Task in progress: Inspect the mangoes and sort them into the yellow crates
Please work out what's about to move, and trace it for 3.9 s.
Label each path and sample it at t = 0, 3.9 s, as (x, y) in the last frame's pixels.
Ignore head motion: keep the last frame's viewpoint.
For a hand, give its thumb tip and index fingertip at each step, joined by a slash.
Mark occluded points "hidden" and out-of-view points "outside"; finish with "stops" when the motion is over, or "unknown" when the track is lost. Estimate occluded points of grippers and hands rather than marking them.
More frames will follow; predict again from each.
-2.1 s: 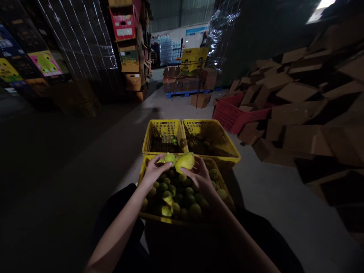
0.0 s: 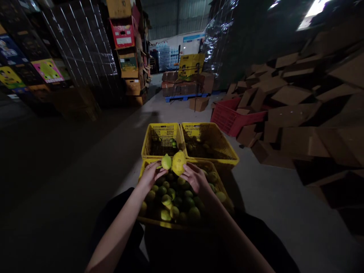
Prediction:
left hand: (162, 163)/(163, 161) (162, 206)/(170, 202)

